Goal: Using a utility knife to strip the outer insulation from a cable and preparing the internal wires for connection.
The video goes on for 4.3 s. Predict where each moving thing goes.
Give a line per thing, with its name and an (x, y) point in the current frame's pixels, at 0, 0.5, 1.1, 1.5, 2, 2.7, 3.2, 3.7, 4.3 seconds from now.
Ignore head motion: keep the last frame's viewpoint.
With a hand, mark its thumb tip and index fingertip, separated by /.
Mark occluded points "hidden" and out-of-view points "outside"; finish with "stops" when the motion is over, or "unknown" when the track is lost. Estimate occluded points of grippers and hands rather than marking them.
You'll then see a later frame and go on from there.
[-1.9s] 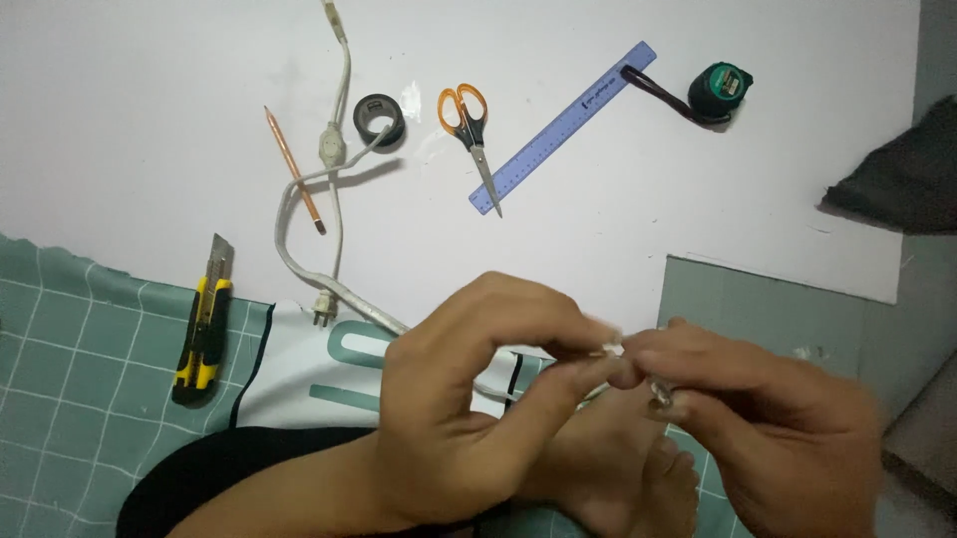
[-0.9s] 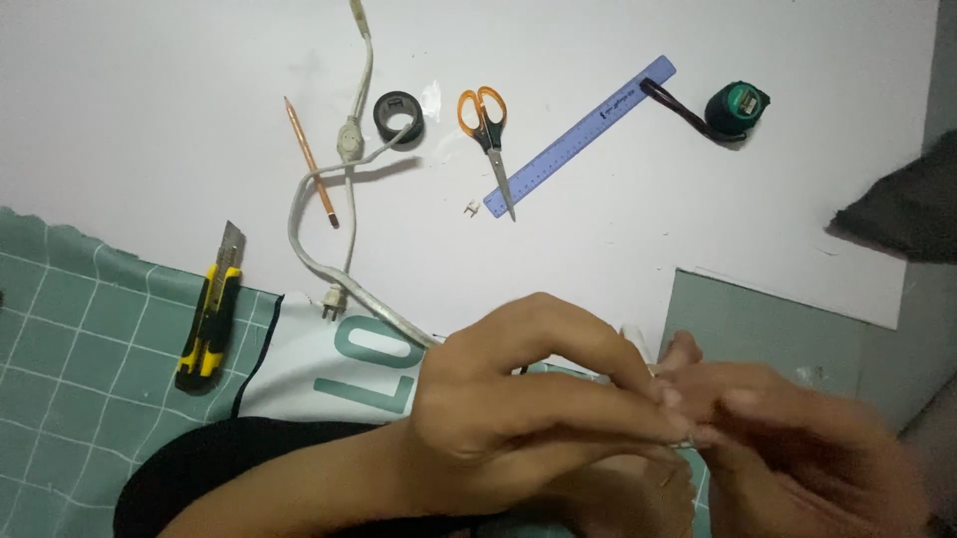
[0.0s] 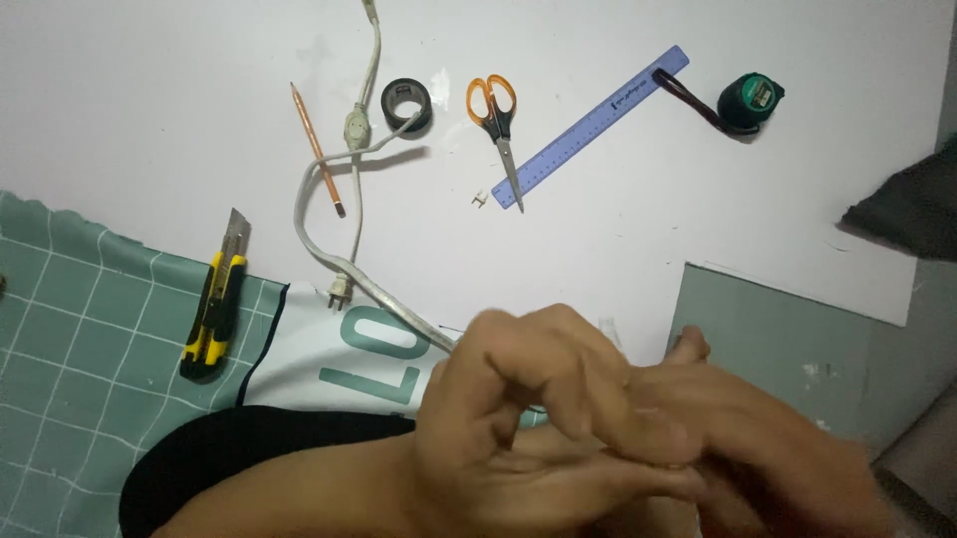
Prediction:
flat white cable: (425, 330) (428, 327) (425, 329) (418, 319) (415, 322) (436, 333) (407, 313) (414, 316) (425, 316)
small white two-pin connector: (480, 199) (480, 199) (480, 199) (480, 199) (480, 199) (582, 270) (656, 323) (698, 352) (697, 367)
left hand: (660, 485)/(574, 400) (679, 468)/(595, 430) (662, 432)/(652, 393) (619, 392)/(610, 377) (476, 206)/(464, 166) (482, 203)/(487, 190) (620, 337)/(620, 313) (649, 380)/(658, 356) (638, 383)/(652, 368)
right hand: (663, 473)/(642, 432) (640, 484)/(628, 432) (672, 423)/(636, 397) (650, 440)/(613, 398) (660, 391)/(655, 376) (665, 378)/(651, 366) (662, 400)/(643, 382) (658, 406)/(648, 382) (654, 410)/(645, 399)

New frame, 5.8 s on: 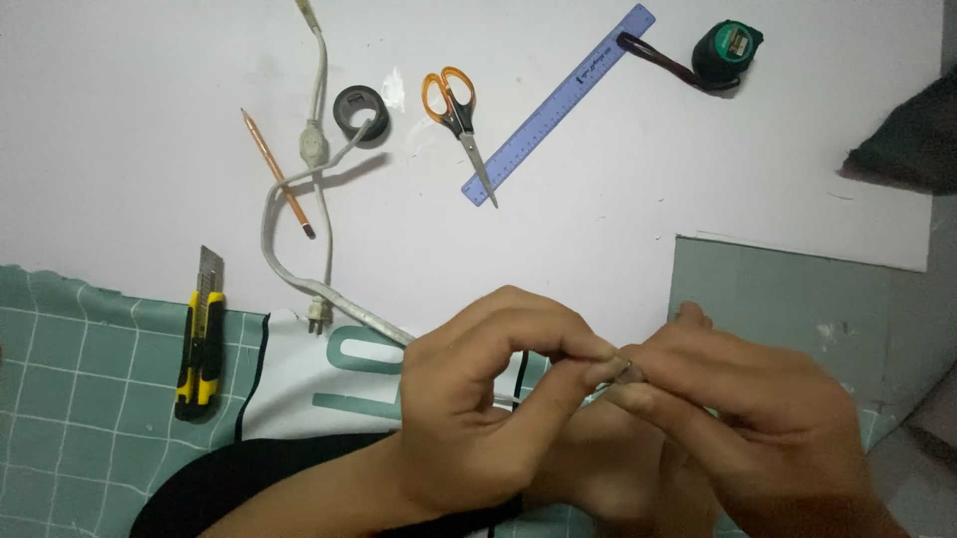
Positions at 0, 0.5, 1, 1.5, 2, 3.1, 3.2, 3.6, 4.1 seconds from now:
flat white cable: (389, 330) (393, 332) (377, 329) (388, 330) (393, 328) (478, 395) (351, 317) (362, 335) (369, 334)
small white two-pin connector: (621, 357) (620, 358) (615, 362) (619, 367) (621, 367) (542, 272) (565, 289) (590, 358) (628, 393)
left hand: (597, 372)/(597, 355) (602, 372)/(603, 362) (581, 365)/(590, 350) (592, 373)/(594, 370) (598, 376)/(601, 364) (531, 291)/(546, 242) (545, 308)/(569, 282) (578, 376)/(600, 348) (591, 418)/(602, 386)
right hand: (631, 408)/(609, 384) (641, 419)/(619, 373) (650, 404)/(610, 398) (641, 427)/(614, 409) (648, 443)/(610, 384) (662, 433)/(648, 405) (678, 423)/(658, 395) (662, 409)/(663, 391) (669, 432)/(660, 405)

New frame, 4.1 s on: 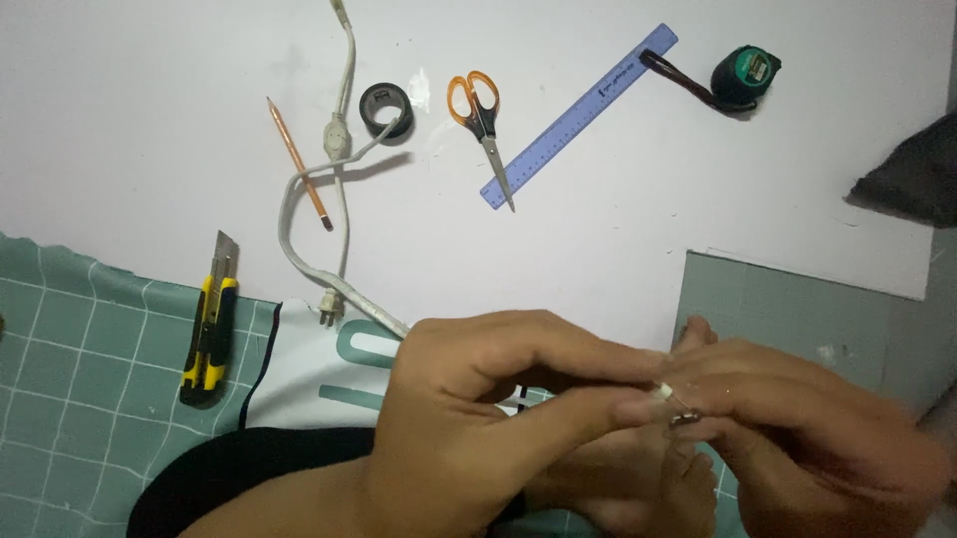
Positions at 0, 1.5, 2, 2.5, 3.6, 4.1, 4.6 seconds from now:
flat white cable: (393, 324) (364, 315) (382, 339) (405, 338) (423, 346) stops
small white two-pin connector: (664, 392) hidden (492, 239) stops
orange-handled scissors: (485, 132) (485, 132) (485, 132) (453, 146) (652, 396) (657, 408) (662, 418)
left hand: (627, 415)/(640, 384) (509, 254)/(511, 245) (449, 166)/(475, 141) (434, 118)/(442, 105) (646, 464)/(608, 451) (645, 465)/(625, 455) (614, 476)/(591, 453)
right hand: (689, 436)/(681, 408) (643, 380)/(657, 352) (677, 350)/(679, 296) (711, 347)/(702, 322) (802, 358)/(751, 353) (810, 353)/(766, 369) (809, 369)/(761, 381)

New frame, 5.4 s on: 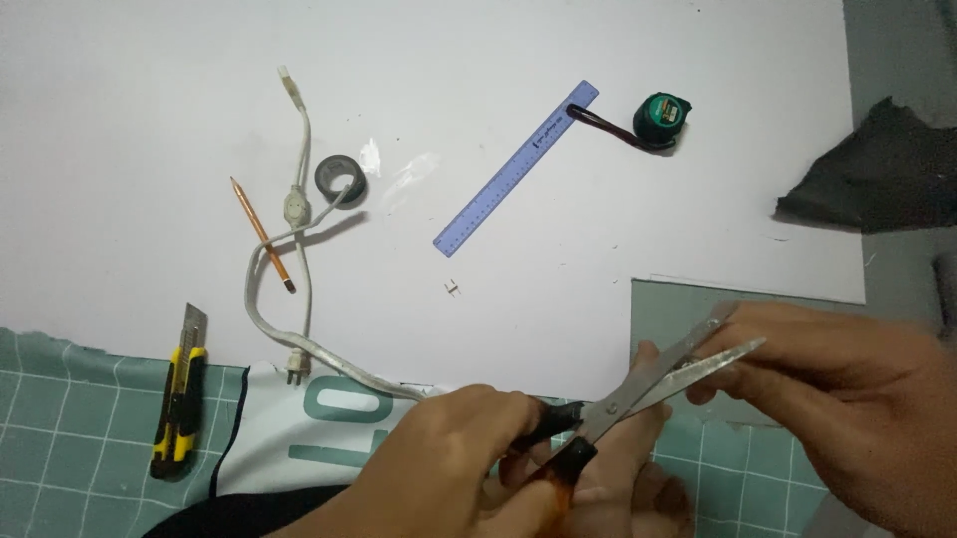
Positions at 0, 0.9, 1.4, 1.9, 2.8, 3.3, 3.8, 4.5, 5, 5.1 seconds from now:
small white two-pin connector: (452, 287) (452, 287) (452, 287) (452, 287) (452, 287) (452, 287) (467, 287) (490, 288) (536, 355) (508, 365)
orange-handled scissors: (583, 427) (582, 437) (586, 440) (537, 366) (353, 226) (349, 230) stops
left hand: (553, 493)/(538, 465) (548, 504)/(539, 497) (556, 505)/(539, 514) (543, 436)/(548, 443) (359, 257)/(333, 259) (342, 244)/(347, 234) (448, 306)/(448, 292) (486, 292)/(487, 286) (536, 378)/(539, 342) (539, 390)/(548, 367)
right hand: (727, 379)/(697, 403) (716, 384)/(684, 413) (719, 377)/(693, 398) (698, 362)/(670, 362) (733, 424)/(695, 410) (713, 391)/(686, 382) (670, 372)/(661, 355) (646, 369)/(638, 351) (607, 389)/(592, 365) (619, 396)/(605, 366)

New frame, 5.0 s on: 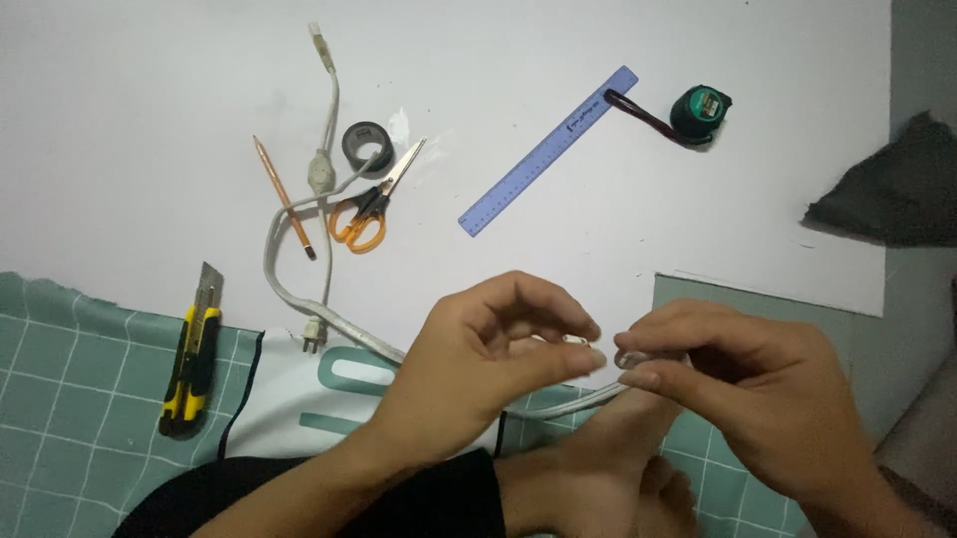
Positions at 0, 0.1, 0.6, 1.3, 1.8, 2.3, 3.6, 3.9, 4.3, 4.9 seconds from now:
flat white cable: (386, 350) (385, 347) (379, 349) (378, 344) (375, 342) (360, 333) (383, 349) stops
small white two-pin connector: (576, 341) (546, 349) (566, 362) (604, 388) (600, 385) hidden (606, 354) (605, 353) (601, 347) (597, 348)
left hand: (578, 365)/(582, 327) (582, 377)/(592, 354) (543, 298)/(550, 264) (567, 411)/(594, 389) (551, 406)/(598, 375) (545, 360)/(565, 330) (577, 363)/(586, 348) (577, 368)/(585, 352) (577, 360)/(583, 343) (581, 367)/(582, 359)
right hand: (641, 379)/(626, 354) (652, 387)/(639, 356) (660, 398)/(652, 384) (652, 411)/(637, 388) (638, 413)/(624, 387) (635, 400)/(629, 367) (639, 392)/(635, 360) (636, 392)/(633, 360) (632, 387)/(630, 349) (628, 390)/(622, 356)

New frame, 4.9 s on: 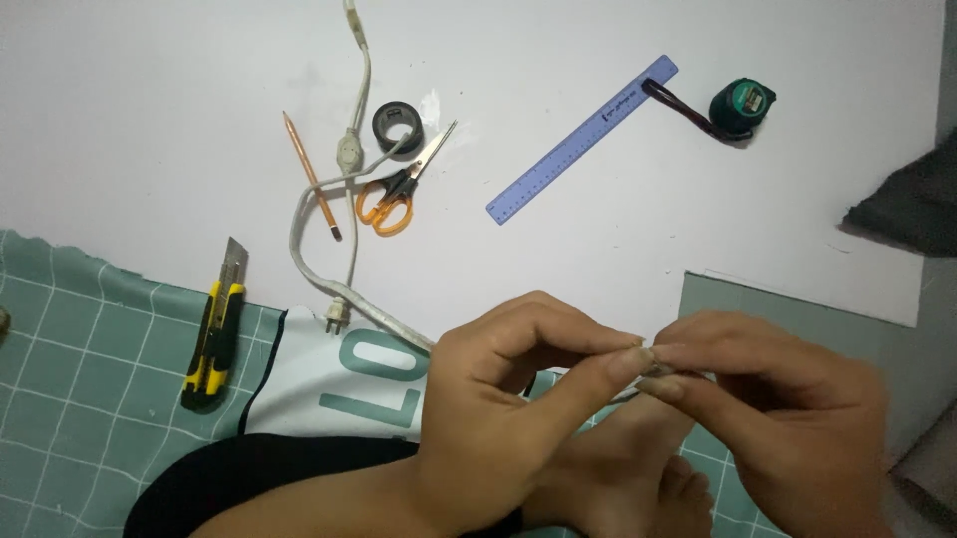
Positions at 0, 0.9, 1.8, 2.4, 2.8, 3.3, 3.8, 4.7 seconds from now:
small white two-pin connector: (650, 356) (649, 357) (640, 354) (646, 359) (643, 367) (651, 381) hidden hidden
left hand: (627, 373)/(627, 364) (624, 375)/(628, 361) (623, 384)/(638, 315) (622, 390)/(630, 363) (611, 380)/(626, 366) (605, 392)/(625, 379) (605, 396)/(626, 384) (610, 400)/(621, 392)
right hand: (660, 395)/(657, 360) (662, 398)/(660, 363) (658, 403)/(653, 375) (658, 405)/(651, 374) (648, 406)/(660, 379) (687, 458)/(794, 327) (759, 395)/(746, 363) (671, 460)/(755, 335)

